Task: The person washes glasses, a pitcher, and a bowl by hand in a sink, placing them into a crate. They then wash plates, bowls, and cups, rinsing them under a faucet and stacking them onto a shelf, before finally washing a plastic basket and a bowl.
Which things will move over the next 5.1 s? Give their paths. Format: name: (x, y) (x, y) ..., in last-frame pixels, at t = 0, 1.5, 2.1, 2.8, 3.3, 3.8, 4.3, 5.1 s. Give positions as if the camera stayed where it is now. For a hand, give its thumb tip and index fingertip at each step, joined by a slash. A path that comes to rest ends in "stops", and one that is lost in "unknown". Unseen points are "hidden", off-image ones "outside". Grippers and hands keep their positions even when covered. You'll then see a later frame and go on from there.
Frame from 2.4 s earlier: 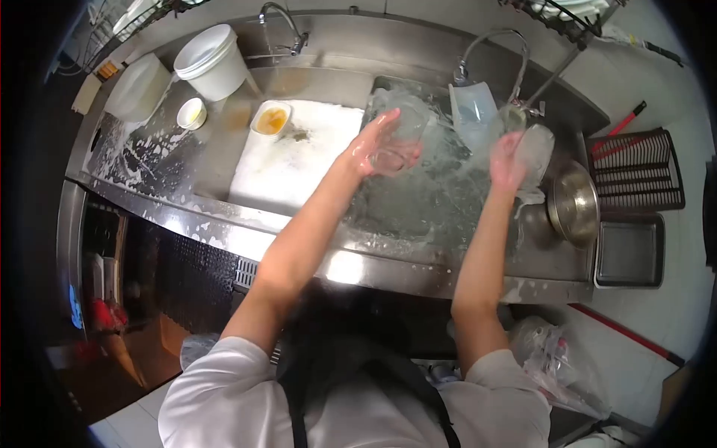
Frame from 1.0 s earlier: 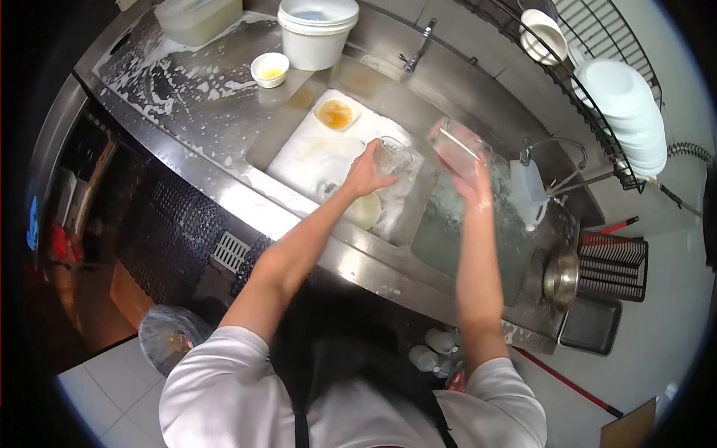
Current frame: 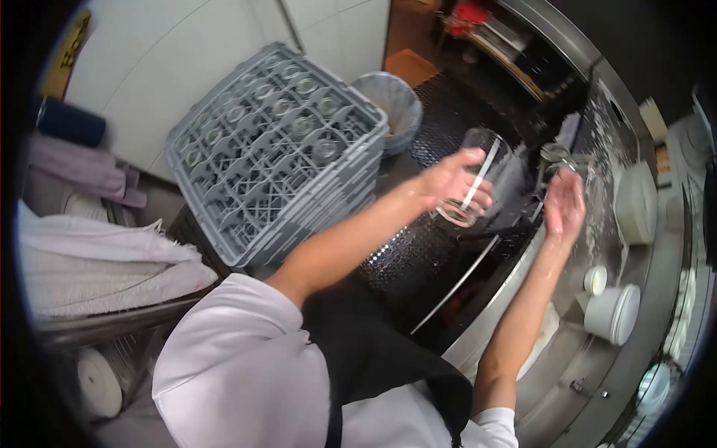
tall clear drinking glass: (473, 177) (201, 168) (182, 170) (573, 115) (705, 214) hidden hidden hidden
small clear glass jar: (559, 165) (242, 119) (248, 125) hidden hidden hidden hidden hidden
left hand: (477, 154)/(490, 176) (178, 159)/(193, 149) (164, 160)/(175, 152) (567, 119)/(559, 103) (596, 176)/(595, 179) (595, 148)/(595, 152) unknown
right hand: (578, 185)/(575, 177) (250, 142)/(258, 128) (219, 157)/(223, 150) (561, 134)/(581, 126) unknown

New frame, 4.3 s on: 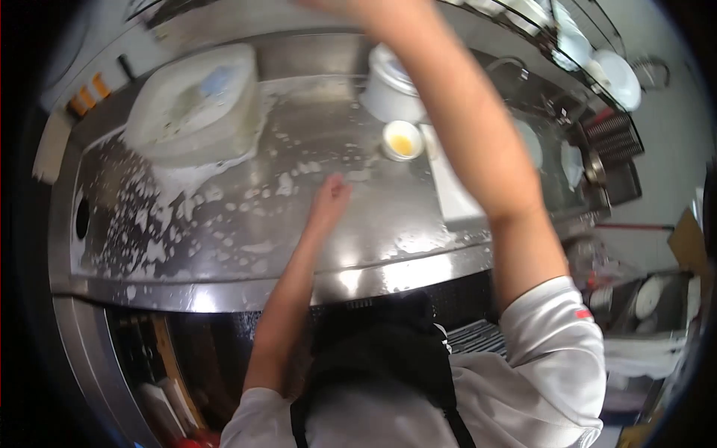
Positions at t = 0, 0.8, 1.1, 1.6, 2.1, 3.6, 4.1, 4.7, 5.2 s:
cut-open translucent plastic jug: (571, 165) (582, 169) (572, 171) (554, 182) (555, 183) (573, 163) (523, 211) (586, 186) (579, 196)

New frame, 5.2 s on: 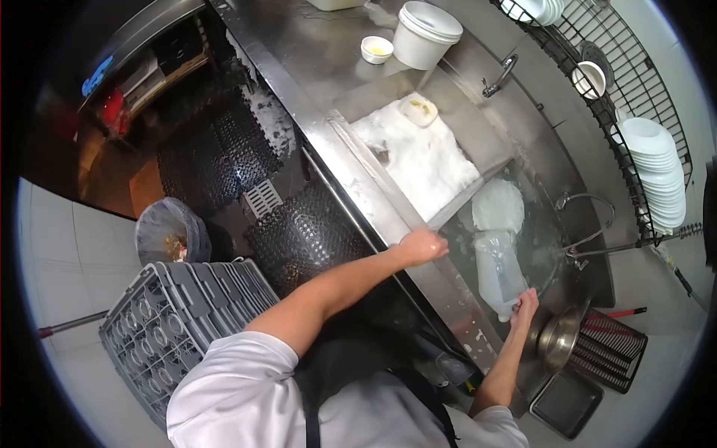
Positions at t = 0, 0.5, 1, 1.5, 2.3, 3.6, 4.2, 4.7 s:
cut-open translucent plastic jug: (499, 272) (384, 137) (533, 318) (523, 202) (497, 276) (496, 275) (425, 140) (280, 56)
left hand: (444, 248)/(434, 243) (346, 144)/(345, 145) (354, 139)/(346, 146) (354, 138)/(345, 145) (355, 143)/(347, 148) (289, 82)/(283, 90) (154, 210)/(150, 220) (267, 60)/(262, 49)
right hand: (520, 294)/(525, 296) (440, 123)/(440, 136) (532, 313)/(553, 300) (545, 189)/(551, 198) (514, 292)/(519, 282) (509, 286)/(518, 282) (459, 163)/(457, 152) (307, 49)/(306, 50)

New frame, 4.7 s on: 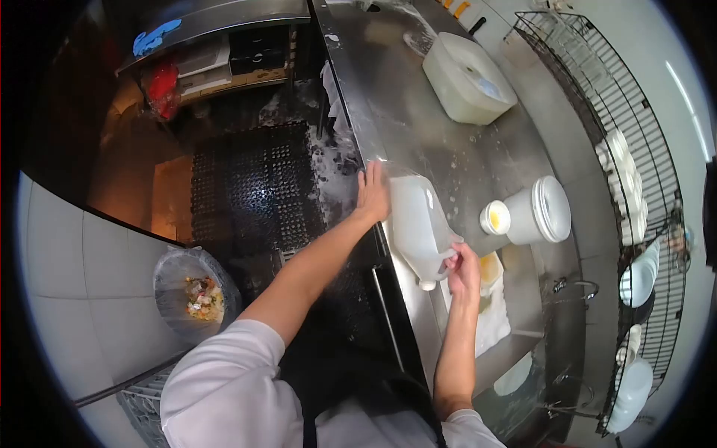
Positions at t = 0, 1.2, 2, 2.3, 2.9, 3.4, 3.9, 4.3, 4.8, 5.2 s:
cut-open translucent plastic jug: (420, 227) (420, 51) (497, 415) (499, 402) (556, 318) (570, 190) (546, 124) (557, 258) (498, 430) (488, 420)
left hand: (389, 194)/(387, 171) (346, 43)/(342, 34) (474, 185)/(469, 174) (491, 220)/(484, 219) (448, 201)/(442, 177) (408, 112)/(397, 95) (402, 96)/(393, 80) (431, 189)/(430, 174) (522, 294)/(520, 289) (543, 359)/(548, 342)
right hand: (457, 244)/(454, 241) (444, 49)/(440, 52) (496, 415)/(512, 424) (497, 410)/(509, 415) (563, 346)/(563, 341) (597, 197)/(593, 204) (568, 121)/(567, 129) (578, 285)/(580, 280) (501, 432)/(512, 438) (497, 429)/(495, 430)

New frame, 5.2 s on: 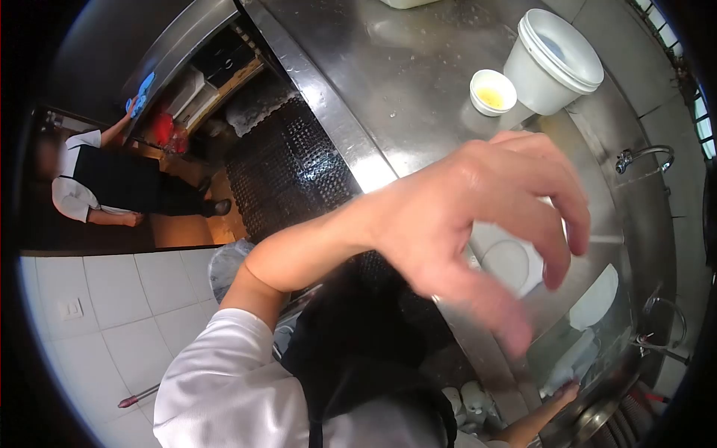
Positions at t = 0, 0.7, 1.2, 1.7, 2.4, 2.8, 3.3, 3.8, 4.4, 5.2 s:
cut-open translucent plastic jug: (569, 364) (625, 269) (428, 107) outside (595, 225) (583, 397) (583, 377) stops
left hand: (516, 330)/(540, 276) (306, 239)/(312, 183) (330, 76)/(324, 64) (322, 72)/(321, 63) (381, 98)/(367, 77) (462, 178)/(454, 141) (453, 194)/(460, 152) (454, 200)/(458, 151) (464, 168)/(462, 123) (480, 80)/(481, 75)
right hand: (576, 378)/(576, 379) (611, 324)/(611, 306) (415, 67)/(420, 74) outside (631, 257)/(644, 256) (585, 409)/(587, 423) (578, 364)/(581, 361) (620, 301)/(613, 298) (520, 272)/(529, 265) (535, 184)/(542, 184)

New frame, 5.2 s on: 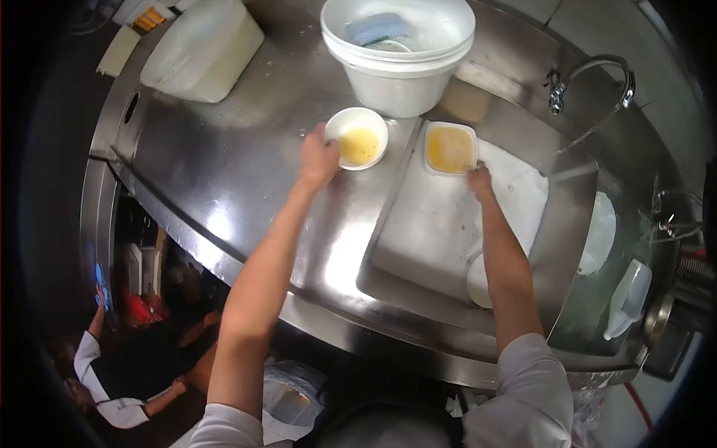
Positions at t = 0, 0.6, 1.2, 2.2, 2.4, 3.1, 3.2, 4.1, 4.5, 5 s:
blue sponge: (375, 29) (391, 29) hidden outside (461, 164) (511, 274) (479, 263) (469, 245) (480, 253) (516, 239)
round white plate: hidden hidden hidden (502, 199) (532, 209) (509, 237) (508, 247) (527, 223) (541, 242) (523, 255)
left hand: (330, 137)/(329, 126) (409, 55)/(406, 37) (390, 59)/(380, 58) outside (458, 165)/(476, 100) (510, 277)/(512, 264) (496, 276)/(494, 263) (486, 233)/(471, 225) (486, 262)/(489, 248) (526, 255)/(524, 233)
right hand: (470, 167)/(478, 160) (506, 223)/(509, 220) (507, 223)/(520, 225) (523, 215)/(520, 214) (545, 226)/(542, 236) (541, 259)/(531, 249) (542, 260)/(532, 250) (555, 245)/(553, 237) (564, 259)/(561, 253) (555, 265)/(551, 260)

